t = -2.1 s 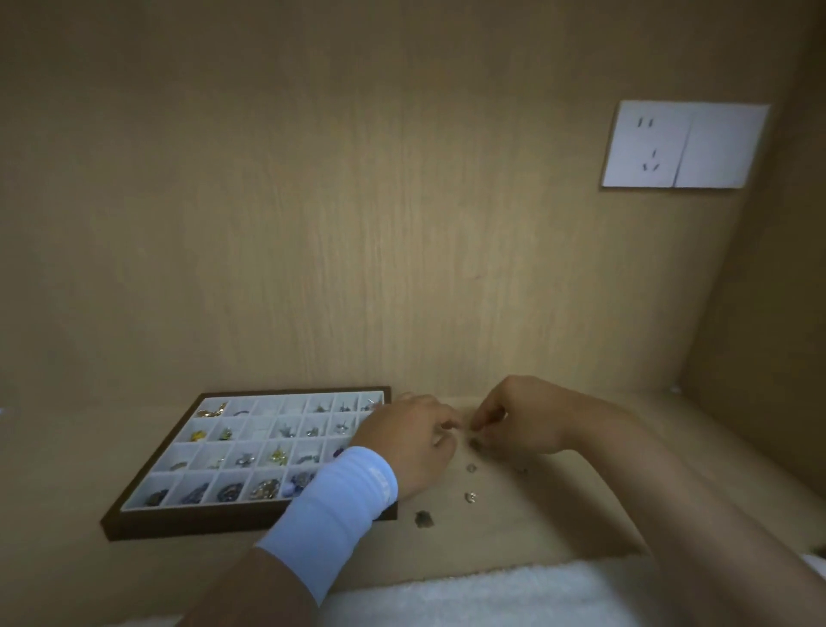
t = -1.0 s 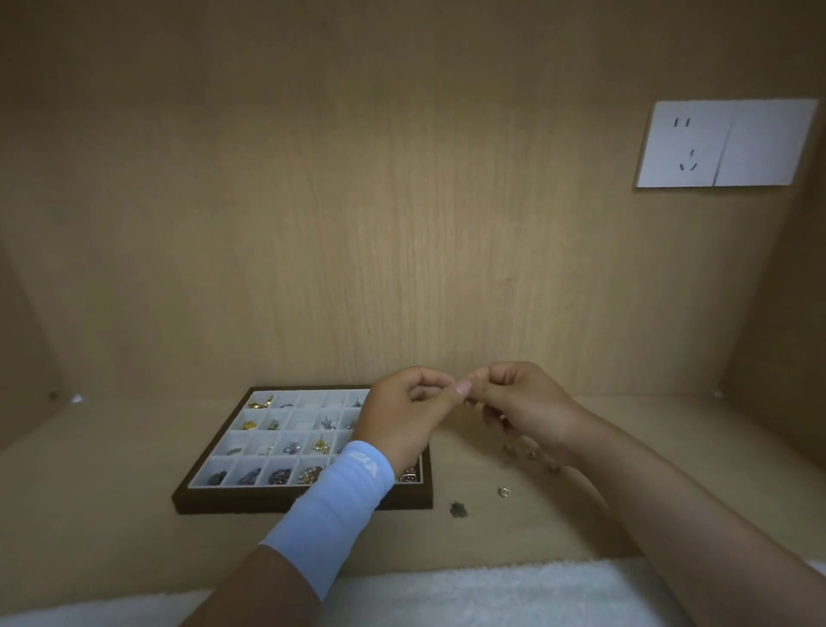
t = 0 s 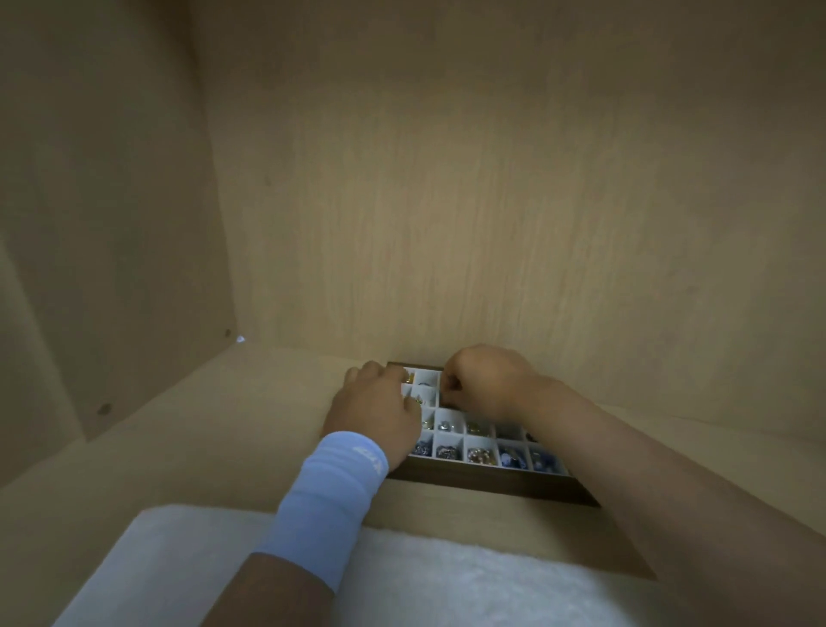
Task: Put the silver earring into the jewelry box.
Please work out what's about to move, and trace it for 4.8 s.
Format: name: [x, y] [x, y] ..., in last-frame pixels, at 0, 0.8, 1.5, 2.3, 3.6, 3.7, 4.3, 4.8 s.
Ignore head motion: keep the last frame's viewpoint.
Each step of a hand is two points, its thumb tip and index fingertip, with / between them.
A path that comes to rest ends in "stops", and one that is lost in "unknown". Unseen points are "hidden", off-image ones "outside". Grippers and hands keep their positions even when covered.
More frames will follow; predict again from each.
dark silver earring: [621, 518] [621, 518] [620, 514] [521, 401] hidden hidden hidden hidden
small silver earring: [666, 511] [666, 511] [666, 511] [666, 511] [666, 511] [665, 510] [655, 508] [636, 418]
left hand: [408, 391]/[404, 370] [489, 415]/[498, 399] [606, 494]/[604, 462] [517, 411]/[515, 389] [485, 420]/[485, 384] [519, 430]/[523, 395] [654, 481]/[654, 474] [645, 428]/[648, 418]
right hand: [444, 387]/[448, 393] [560, 418]/[561, 424] [622, 516]/[618, 508] [530, 396]/[528, 406] [528, 401]/[524, 407] [584, 427]/[575, 429] [664, 509]/[653, 497] [642, 413]/[637, 432]

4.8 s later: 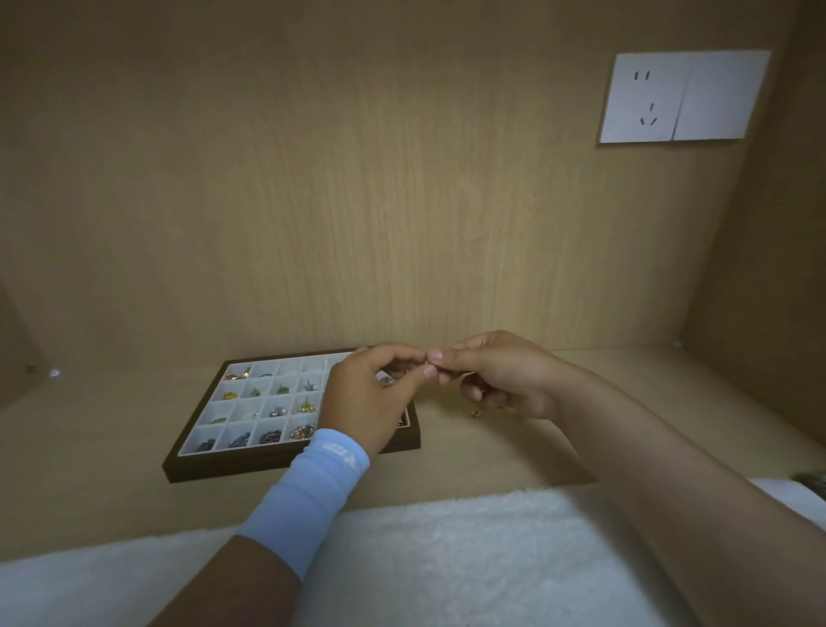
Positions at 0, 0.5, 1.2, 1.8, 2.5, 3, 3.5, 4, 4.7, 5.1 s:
small silver earring: [430, 363] [368, 347] [270, 365] hidden hidden hidden hidden hidden hidden hidden
small silver earring: hidden hidden hidden hidden [498, 401] [465, 362] [426, 352] [310, 343] [283, 369] hidden
left hand: [431, 370]/[430, 361] [347, 346]/[353, 331] [246, 379]/[259, 346] [314, 362]/[325, 345] [481, 391]/[488, 395] [463, 354]/[462, 349] [422, 344]/[428, 350] [268, 375]/[280, 357] [274, 387]/[265, 359] [344, 381]/[348, 358]
right hand: [425, 358]/[426, 375] [381, 340]/[384, 357] [285, 362]/[283, 364] [400, 352]/[390, 355] [507, 402]/[495, 397] [463, 365]/[458, 360] [425, 352]/[423, 342] [315, 338]/[318, 347] [285, 365]/[287, 364] [407, 356]/[404, 359]

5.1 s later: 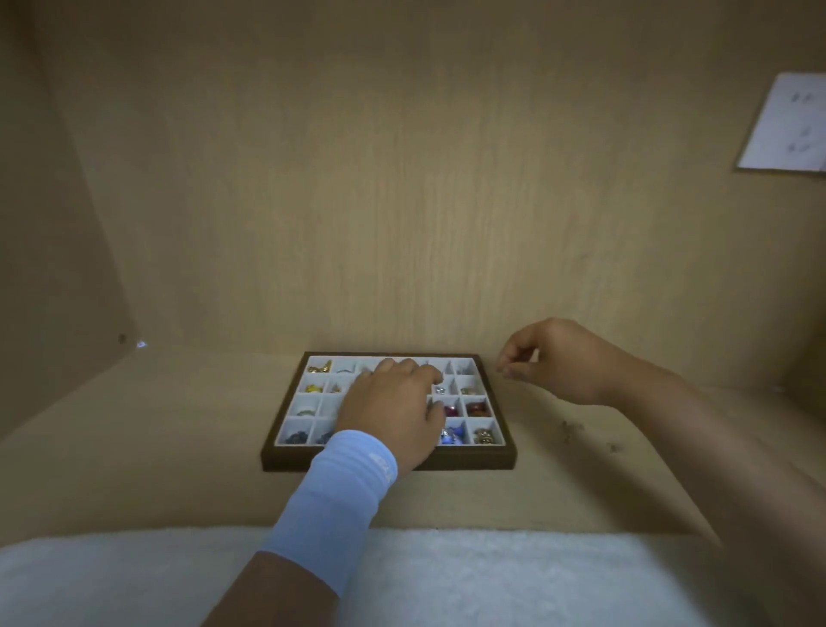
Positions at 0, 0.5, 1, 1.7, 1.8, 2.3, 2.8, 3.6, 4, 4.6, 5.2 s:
small silver earring: hidden hidden [585, 420] [545, 386] [535, 365] [431, 313] [402, 351] [369, 318] [378, 321] [396, 385] hidden
left hand: [443, 390]/[443, 366] [579, 423]/[583, 417] [560, 417]/[560, 423] [543, 384]/[543, 387] [531, 363]/[530, 366] [422, 310]/[434, 313] [362, 355]/[378, 345] [363, 315]/[374, 321] [382, 329]/[379, 327] [375, 374]/[389, 369] [403, 370]/[420, 368]
right hand: [504, 371]/[500, 374] [621, 456]/[612, 444] [586, 420]/[582, 418] [554, 390]/[538, 376] [536, 372]/[522, 353] [434, 311]/[433, 311] [407, 350]/[406, 353] [374, 317]/[369, 316] [382, 318]/[378, 320] [396, 386]/[393, 382] [426, 383]/[418, 382]

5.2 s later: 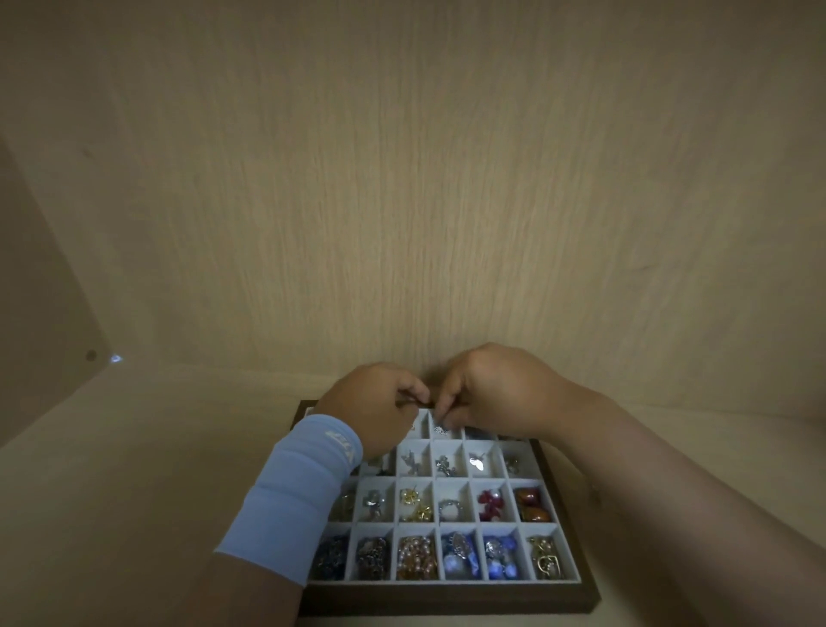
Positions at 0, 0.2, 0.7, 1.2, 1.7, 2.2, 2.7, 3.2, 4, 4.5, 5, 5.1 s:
small silver earring: hidden hidden hidden [633, 513] [614, 463] [502, 380] [435, 419] hidden hidden hidden hidden hidden
small silver earring: hidden hidden hidden [596, 491] [596, 491] [596, 491] [596, 491] [596, 491] [570, 446] [484, 402] [446, 423] [445, 424]
left hand: [413, 404]/[434, 400] [416, 400]/[435, 395] [442, 398]/[460, 392] [588, 452]/[599, 448] [598, 456]/[610, 446] [505, 388]/[503, 382] [425, 402]/[439, 403] [464, 408]/[481, 407] [576, 451]/[581, 430] [484, 395]/[486, 396] [427, 405]/[441, 411] [433, 407]/[448, 417]
right hand: [442, 422]/[432, 420] [443, 415]/[441, 415] [480, 467]/[469, 463] [641, 493]/[624, 483] [632, 470]/[620, 471] [507, 377]/[496, 372] [440, 422]/[432, 421] [537, 406]/[519, 409] [569, 450]/[565, 450] [492, 397]/[490, 397] [442, 421]/[447, 433] [447, 416]/[453, 429]

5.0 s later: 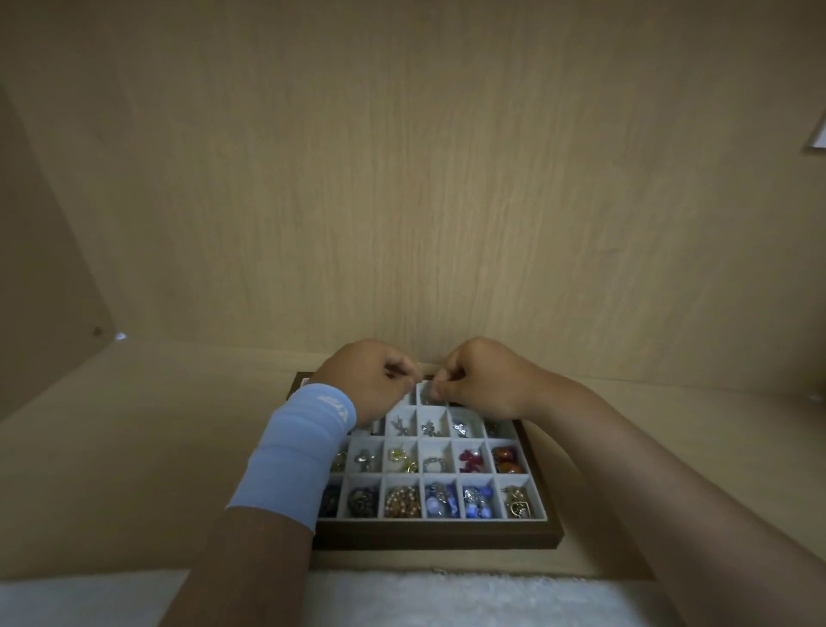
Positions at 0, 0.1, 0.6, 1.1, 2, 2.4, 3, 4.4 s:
brown compartment jewelry box: [401, 454] [401, 454] [401, 454] [401, 454] [401, 454] [401, 454] [401, 454] [392, 413]
small silver earring: hidden hidden hidden [570, 450] [486, 349] [405, 373] [402, 380] hidden
left hand: [413, 374]/[426, 380] [418, 377]/[433, 385] [423, 374]/[435, 375] [527, 409]/[531, 389] [488, 357]/[483, 348] [386, 360]/[393, 365] [379, 381]/[393, 373] [334, 474]/[298, 372]
right hand: [427, 389]/[432, 401] [431, 384]/[437, 398] [460, 371]/[444, 376] [573, 454]/[562, 439] [489, 342]/[486, 350] [406, 367]/[411, 374] [405, 385]/[408, 385] [434, 477]/[483, 369]

